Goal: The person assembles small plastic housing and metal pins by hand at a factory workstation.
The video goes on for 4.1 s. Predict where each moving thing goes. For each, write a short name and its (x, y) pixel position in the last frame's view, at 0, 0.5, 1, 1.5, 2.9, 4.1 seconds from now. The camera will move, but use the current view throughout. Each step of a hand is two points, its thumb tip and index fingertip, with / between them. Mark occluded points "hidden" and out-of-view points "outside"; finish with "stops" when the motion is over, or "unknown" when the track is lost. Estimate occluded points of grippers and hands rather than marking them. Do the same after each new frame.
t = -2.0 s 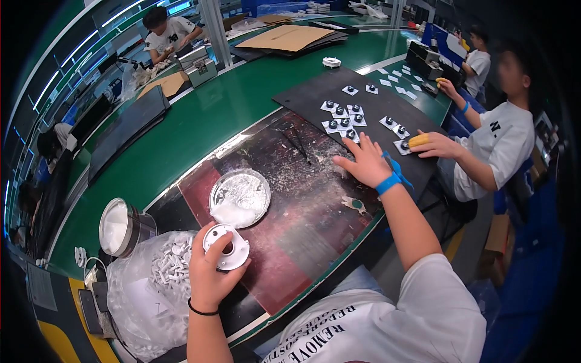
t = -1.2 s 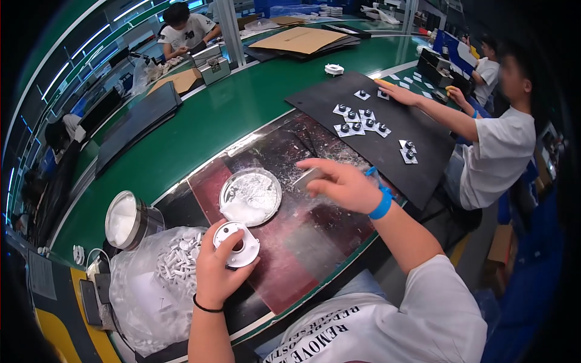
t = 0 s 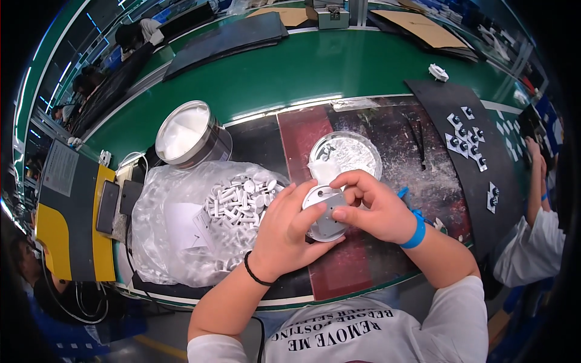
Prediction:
round white plastic housing: (324, 212) (326, 221) (326, 222) (326, 221) (320, 216) (279, 189)
square metal plate with black lens: (330, 214) (331, 229) (330, 229) (331, 229) (323, 218) (280, 188)
left hand: (337, 238)/(327, 200) (337, 249)/(341, 221) (336, 249)/(340, 221) (338, 248)/(342, 221) (332, 244)/(333, 211) (306, 215)/(269, 184)
right hand: (337, 217)/(330, 189) (338, 224)/(326, 191) (340, 222)/(322, 191) (342, 214)/(321, 191) (332, 229)/(318, 188) (362, 168)/(361, 160)

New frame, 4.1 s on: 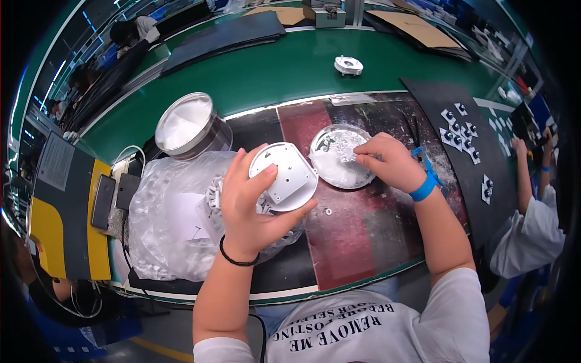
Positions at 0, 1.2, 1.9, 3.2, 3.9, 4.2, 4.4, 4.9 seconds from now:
round white plastic housing: (283, 177) (339, 211) (337, 210) hidden (271, 82) stops
round white plastic housing: (348, 65) (348, 65) (348, 65) (348, 65) (301, 103) (320, 201) (327, 212) (335, 202)
square metal plate with black lens: (284, 176) (343, 211) (342, 211) hidden (270, 77) stops
white flat-headed pin: (352, 158) (355, 164) (348, 177) hidden (267, 67) stops
left hand: (310, 202)/(278, 168) (342, 242)/(346, 201) (345, 241)/(344, 200) (316, 196)/(314, 167) (327, 193)/(314, 157) (348, 224)/(352, 192) (346, 230)/(344, 197) (328, 226)/(316, 190)
right hand: (361, 159)/(359, 152) (355, 173)/(340, 161) (345, 188)/(333, 175) (287, 80)/(280, 72) (332, 108)/(332, 102) (360, 203)/(364, 192) (361, 215)/(366, 204) (431, 129)/(433, 122)

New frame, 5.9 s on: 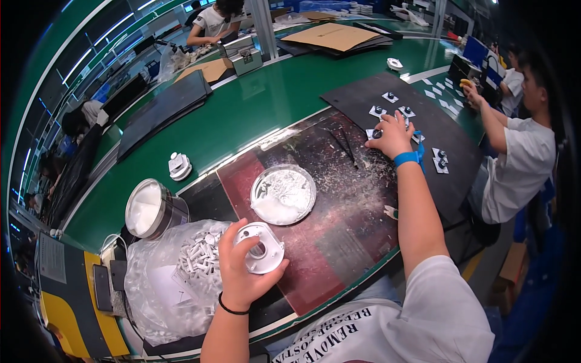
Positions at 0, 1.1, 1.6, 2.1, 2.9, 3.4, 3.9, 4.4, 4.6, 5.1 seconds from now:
round white plastic housing: hidden (264, 244) (263, 243) (259, 242) (260, 244) (267, 245) (271, 248) (272, 252) (273, 254) (191, 241)
square metal plate with black lens: (374, 134) (289, 212) (291, 220) (298, 266) (295, 258) (276, 248) (280, 253) (281, 258) (280, 259) (185, 239)
right hand: (369, 146)/(377, 129) (289, 224)/(285, 188) (294, 229)/(292, 211) (306, 266)/(286, 255) (306, 257)/(294, 251) (278, 245)/(271, 228) (280, 242)/(275, 214) unknown

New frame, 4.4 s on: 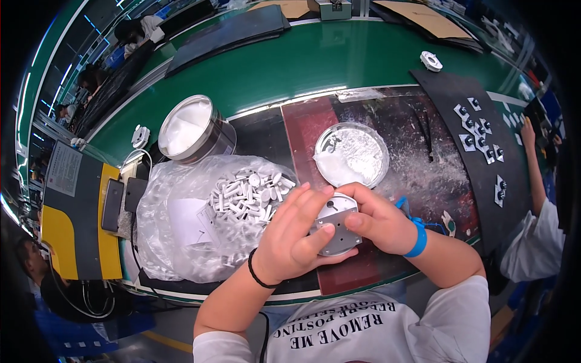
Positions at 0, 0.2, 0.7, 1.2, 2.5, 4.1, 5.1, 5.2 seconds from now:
round white plastic housing: (336, 223) (334, 225) (240, 179) (265, 181) (291, 193) (320, 203) (311, 69) (311, 69)
round white plastic housing: (431, 62) (431, 62) (431, 62) (431, 62) (431, 62) (431, 62) (295, 68) (293, 68)
square metal plate with black lens: (338, 231) (335, 231) (234, 174) (267, 175) (293, 189) (324, 203) hidden hidden
white flat-headed pin: hidden hidden hidden hidden (361, 156) (317, 179) (305, 62) (305, 59)
left hand: (349, 251)/(346, 219) (349, 251)/(348, 219) (286, 203)/(221, 175) (302, 201)/(245, 171) (317, 217)/(282, 182) (341, 234)/(325, 193) (332, 216)/(330, 198) (332, 217)/(331, 201)

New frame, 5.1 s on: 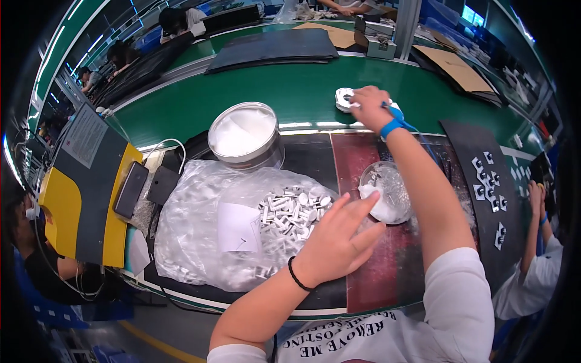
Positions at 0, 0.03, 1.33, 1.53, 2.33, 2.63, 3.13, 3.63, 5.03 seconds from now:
round white plastic housing: (348, 100) (347, 99) (408, 235) (405, 233) (397, 230) (398, 238) (404, 237) (396, 234) (324, 192)
square metal plate with black lens: (479, 191) (479, 191) (479, 191) (480, 192) (399, 236) (394, 239) (395, 242) (386, 237) (304, 176)
left hand: (373, 242)/(379, 226) (372, 243)/(378, 228) (367, 250)/(378, 227) (366, 250)/(378, 226) (371, 251)/(381, 212) (371, 261)/(391, 233) (373, 265)/(390, 239) (370, 259)/(386, 232) (329, 202)/(287, 165)
right hand: (360, 107)/(359, 98) (347, 110)/(346, 102) (461, 210)/(475, 193) (460, 200)/(474, 188) (394, 234)/(385, 201) (395, 229)/(390, 212) (390, 234)/(386, 216) (383, 229)/(372, 211) (339, 241)/(340, 236)

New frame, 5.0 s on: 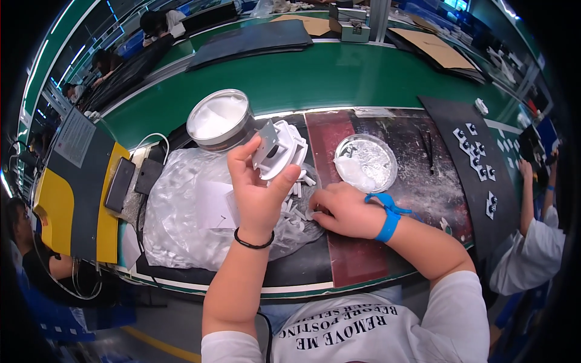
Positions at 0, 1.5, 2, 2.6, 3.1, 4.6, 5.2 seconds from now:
round white plastic housing: (280, 151) (305, 167) (306, 167) (311, 171) (331, 185) (360, 187) (390, 85)
square metal plate with black lens: (266, 143) (301, 154) (301, 154) (308, 159) (336, 179) (363, 185) (389, 81)
white flat-headed pin: (311, 213) (366, 172) (366, 171) (373, 165) (386, 159) (358, 166) (390, 71)
left hand: (296, 170)/(255, 139) (316, 192)/(279, 153) (318, 194)/(281, 153) (326, 200)/(290, 156) (341, 217)/(325, 171) (364, 219)/(353, 187) (355, 205)/(358, 178)
right hand: (318, 215)/(319, 210) (372, 174)/(371, 171) (372, 174)/(371, 170) (380, 168)/(369, 168) (387, 165)/(373, 163) (412, 170)/(384, 151) (391, 81)/(394, 79)

